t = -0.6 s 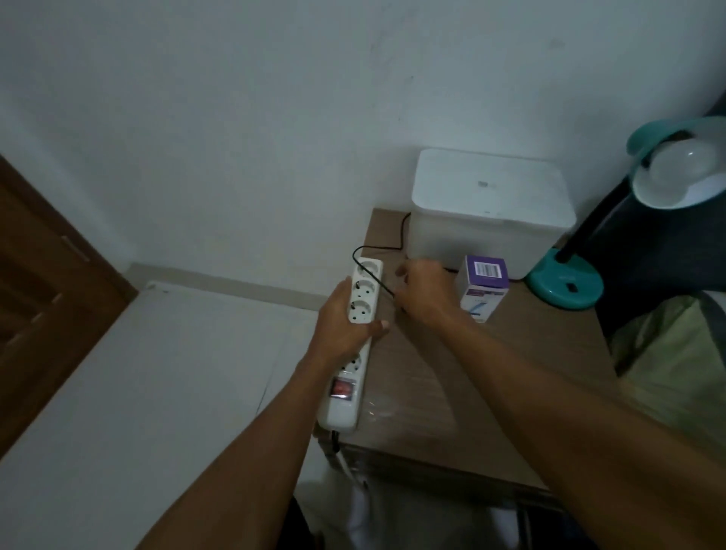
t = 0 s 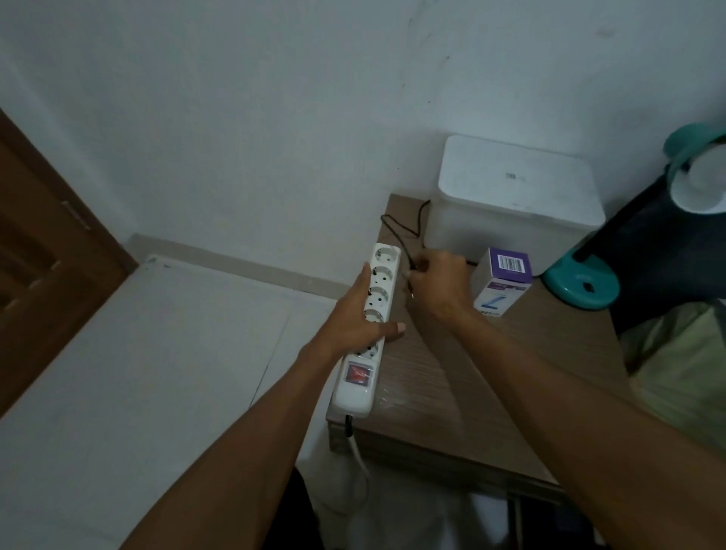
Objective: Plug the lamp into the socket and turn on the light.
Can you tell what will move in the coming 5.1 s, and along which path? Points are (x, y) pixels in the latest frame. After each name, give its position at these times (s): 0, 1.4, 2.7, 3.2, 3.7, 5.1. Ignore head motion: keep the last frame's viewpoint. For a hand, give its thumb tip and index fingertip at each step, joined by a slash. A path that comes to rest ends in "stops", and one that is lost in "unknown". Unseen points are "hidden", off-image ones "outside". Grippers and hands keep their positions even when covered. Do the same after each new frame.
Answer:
black lamp plug with cord: (415, 269) (382, 272) (389, 275) stops
left hand: (405, 327)/(364, 263) (401, 331)/(364, 265) (596, 310)/(577, 278) (581, 309)/(568, 282) (576, 308)/(560, 286) (578, 307)/(566, 284)
right hand: (410, 272)/(407, 273) (381, 274)/(382, 272) (598, 313)/(603, 295) (590, 309)/(595, 291) (592, 307)/(596, 291) (593, 302)/(596, 290)

